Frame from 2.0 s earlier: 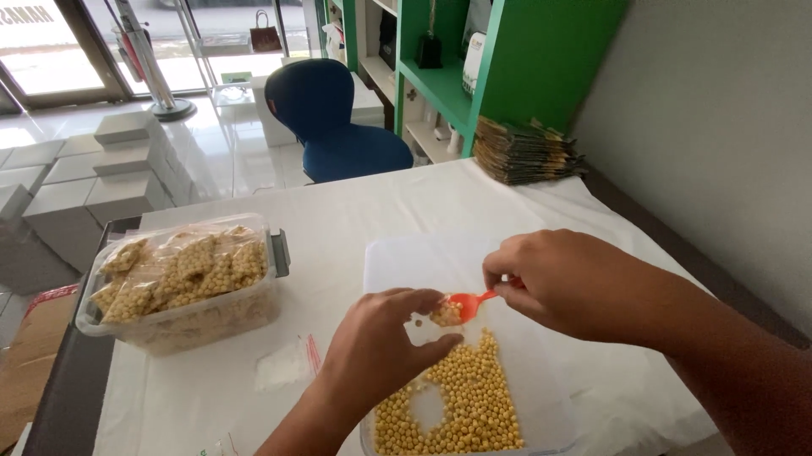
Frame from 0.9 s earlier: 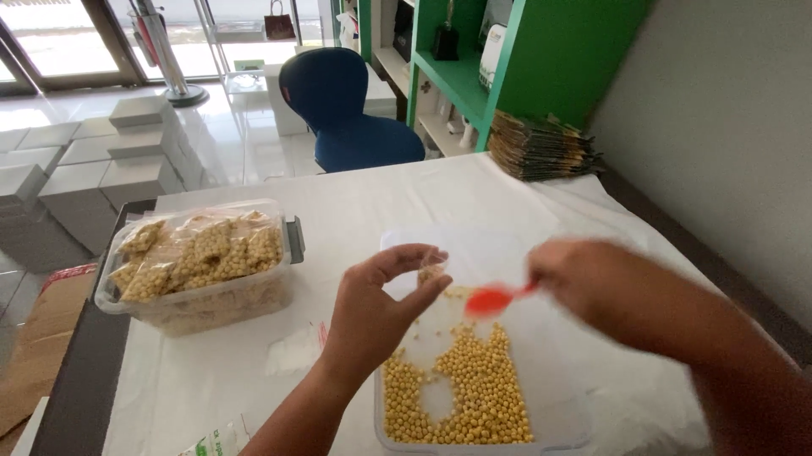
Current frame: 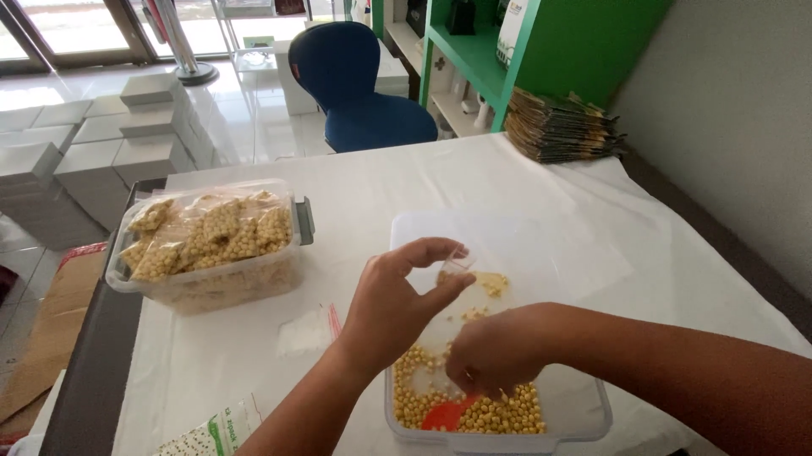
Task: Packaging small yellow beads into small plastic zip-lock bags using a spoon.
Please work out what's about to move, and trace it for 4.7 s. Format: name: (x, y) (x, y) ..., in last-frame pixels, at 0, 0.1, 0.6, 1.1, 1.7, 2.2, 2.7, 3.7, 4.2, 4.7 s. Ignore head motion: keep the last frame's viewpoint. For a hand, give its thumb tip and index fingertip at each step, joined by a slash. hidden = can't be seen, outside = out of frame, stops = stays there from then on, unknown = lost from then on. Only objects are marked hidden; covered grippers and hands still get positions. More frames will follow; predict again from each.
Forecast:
orange plastic spoon: (462, 407) (438, 368) (464, 370) (534, 301) (535, 277) (559, 263) (487, 388) (533, 273) (533, 275) (513, 257)
small zip-lock bag: (454, 274) (455, 274) (454, 274) (452, 295) (464, 298) (458, 284) (463, 282) (459, 297) (460, 300) (449, 293)
left hand: (471, 276)/(462, 251) (471, 276)/(462, 252) (471, 281)/(465, 255) (481, 309)/(471, 280) (483, 316)/(479, 277) (473, 286)/(464, 260) (478, 288)/(470, 266) (483, 313)/(478, 281) (483, 312)/(479, 283) (469, 297)/(467, 274)
right hand: (492, 391)/(483, 394) (476, 358)/(476, 358) (492, 357)/(491, 365) (571, 289)/(577, 306) (569, 267)/(570, 286) (595, 270)/(607, 280) (518, 357)/(518, 373) (567, 261)/(567, 277) (563, 262)/(560, 281) (548, 279)/(551, 285)

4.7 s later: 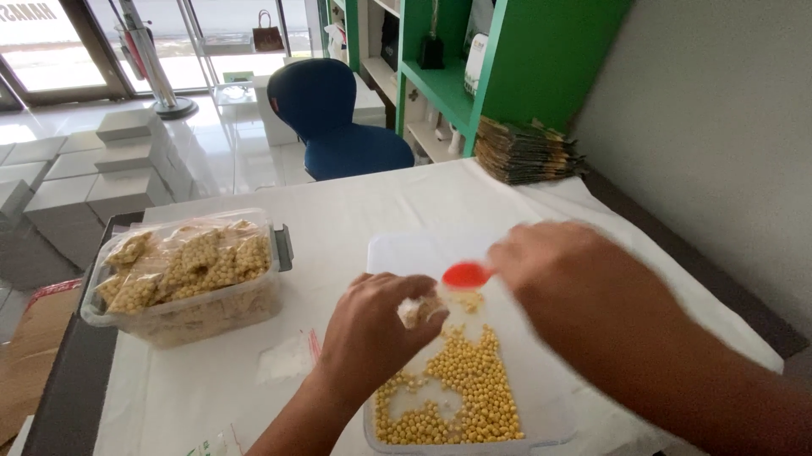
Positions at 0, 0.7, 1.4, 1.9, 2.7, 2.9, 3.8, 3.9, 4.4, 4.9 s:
orange plastic spoon: (480, 274) (462, 407) stops
small zip-lock bag: (422, 310) (428, 327) (439, 302) (440, 314) (181, 231) hidden hidden hidden hidden hidden
small zip-lock bag: hidden hidden hidden hidden hidden hidden hidden (287, 364) (447, 298) (443, 281)
left hand: (441, 313)/(438, 291) (456, 310)/(415, 317) (426, 286)/(425, 291) (443, 299)/(437, 300) (162, 201)/(167, 208) (146, 258)/(154, 258) (261, 398)/(274, 400) (268, 373)/(273, 374) (452, 288)/(438, 310) (425, 269)/(417, 260)
right hand: (510, 291)/(512, 297) (424, 340)/(424, 315) (455, 279)/(458, 291) (442, 292)/(443, 301) (426, 330)/(441, 337) (425, 334)/(445, 345) (429, 344)/(447, 353) (427, 343)/(448, 353) (452, 296)/(444, 300) (458, 282)/(456, 301)

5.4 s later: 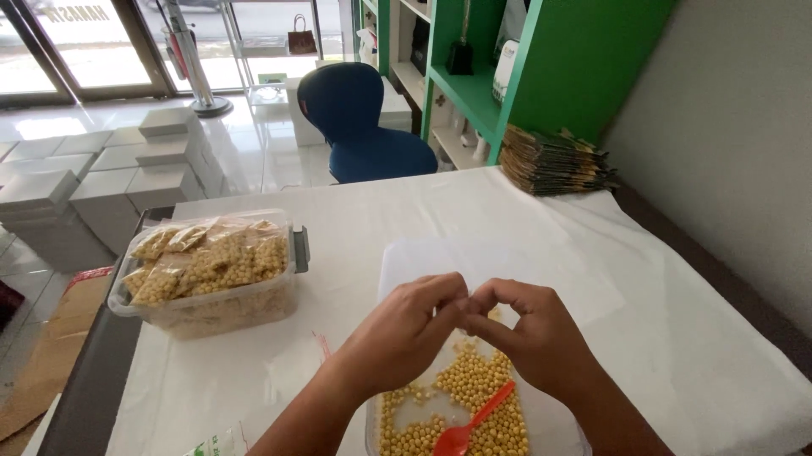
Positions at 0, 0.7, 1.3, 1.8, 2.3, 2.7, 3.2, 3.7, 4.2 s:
orange plastic spoon: (473, 423) (473, 423) (473, 423) (473, 423) (469, 433) (457, 415) (464, 356) (464, 332) (486, 373)
small zip-lock bag: (464, 317) (466, 317) (475, 318) (462, 312) (448, 295) (432, 295) (429, 290) (439, 292) (446, 299)
left hand: (465, 295)/(452, 325) (458, 318)/(444, 332) (481, 329)/(485, 299) (477, 322)/(472, 298) (465, 303)/(454, 275) (450, 299)/(436, 291) (445, 293)/(429, 284) (455, 307)/(436, 278) (469, 313)/(446, 279)
right hand: (456, 313)/(465, 325) (473, 312)/(487, 327) (472, 308)/(484, 308) (485, 309)/(488, 295) (463, 394)/(463, 395) (496, 401)/(506, 409) (502, 370)/(501, 368) (503, 342)/(514, 350) (525, 360)/(521, 363)

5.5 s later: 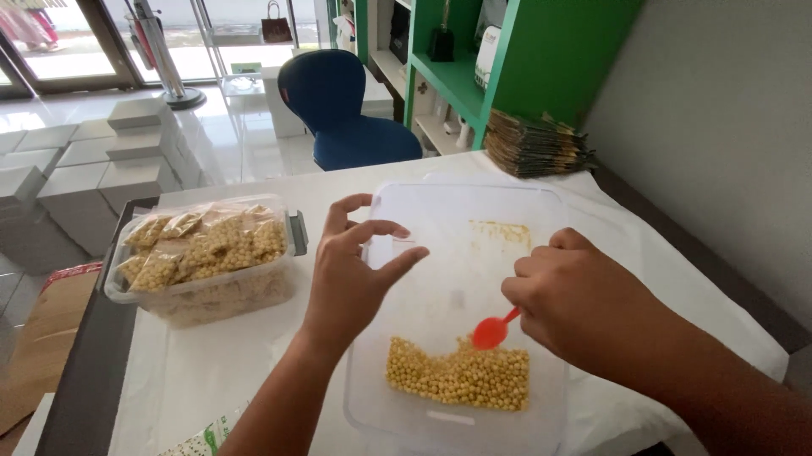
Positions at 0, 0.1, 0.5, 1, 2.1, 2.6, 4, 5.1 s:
orange plastic spoon: (500, 324) (486, 331) (410, 323) (386, 331) (453, 323) (404, 367) (473, 271) (464, 285)
clear plastic tub of loose yellow beads: (461, 317) (456, 314) (403, 296) (389, 300) (464, 320) stops
small zip-lock bag: (405, 248) (394, 247) (318, 258) (303, 277) (409, 261) (405, 286) (405, 308) (403, 293)
left hand: (423, 252)/(406, 237) (413, 250)/(397, 236) (341, 249)/(328, 244) (328, 268)/(314, 259) (421, 271)/(416, 244) (412, 300)/(408, 266) (438, 326)/(420, 292) (423, 301)/(412, 282)
right hand: (533, 306)/(545, 323) (514, 311)/(523, 325) (437, 284)/(443, 299) (411, 285)/(419, 298) (477, 307)/(469, 312) (428, 352)/(427, 357) (489, 261)/(495, 278) (495, 272)/(489, 281)

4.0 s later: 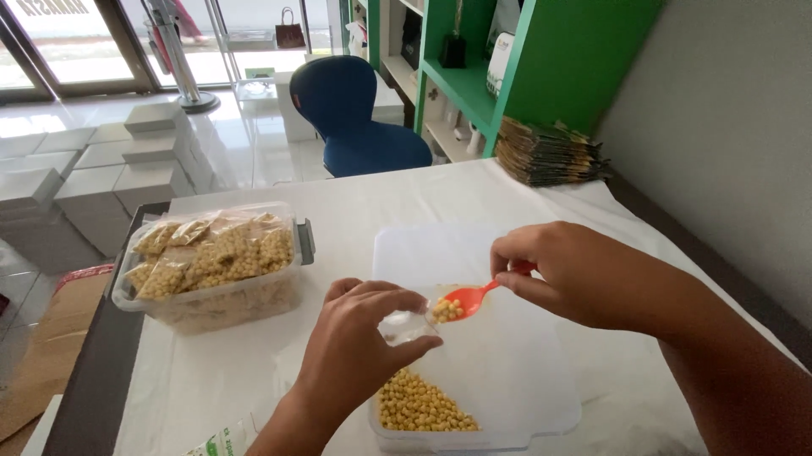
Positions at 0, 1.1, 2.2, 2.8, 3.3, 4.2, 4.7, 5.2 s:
orange plastic spoon: (480, 293) (472, 302) (439, 383) (488, 290) (470, 291) (478, 298) (430, 406) (464, 355)
left hand: (443, 346)/(424, 308) (427, 319)/(416, 298) (424, 321)/(416, 286) (431, 339)/(415, 310) (432, 344)/(414, 305) (424, 324)/(408, 292) (430, 321)/(416, 296) (431, 330)/(412, 303)
right hand: (497, 279)/(502, 297) (503, 287)/(496, 297) (452, 353)/(452, 363) (506, 281)/(522, 296) (485, 279)/(494, 294) (509, 297)/(524, 310) (450, 377)/(447, 402) (485, 339)/(495, 348)

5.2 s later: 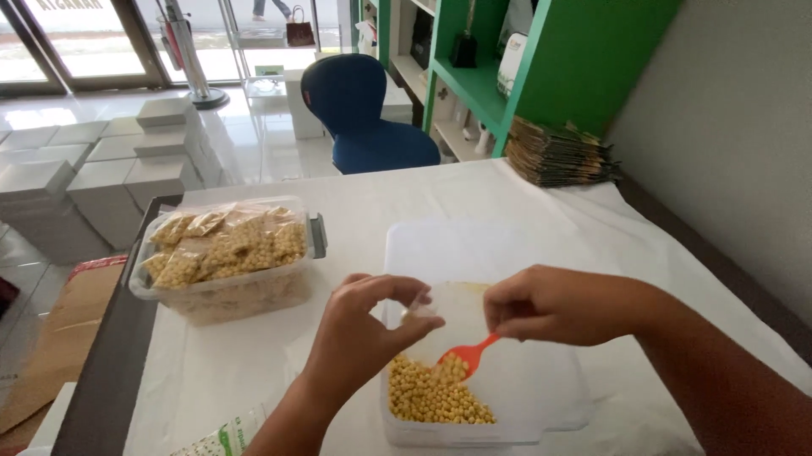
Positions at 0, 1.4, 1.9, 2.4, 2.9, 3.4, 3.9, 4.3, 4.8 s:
orange plastic spoon: (477, 350) (477, 288) (451, 409) (458, 410) stops
small zip-lock bag: (420, 313) (419, 323) (423, 329) (418, 340) (422, 318) (444, 313) (439, 326) (419, 315) (430, 326)
left hand: (445, 324)/(426, 297) (446, 336)/(432, 305) (443, 321)/(415, 313) (442, 324)/(399, 326) (422, 298)/(421, 299) (425, 303)/(424, 303) (427, 315)/(427, 315) (407, 296)/(407, 299) (428, 308)/(422, 315)
right hand: (497, 334)/(507, 344) (495, 275)/(513, 289) (467, 399)/(473, 402) (416, 345)/(419, 338) (434, 297)/(437, 304) (449, 296)/(452, 304) (431, 319)/(444, 322) (438, 300)/(442, 310) (431, 309)/(433, 315)

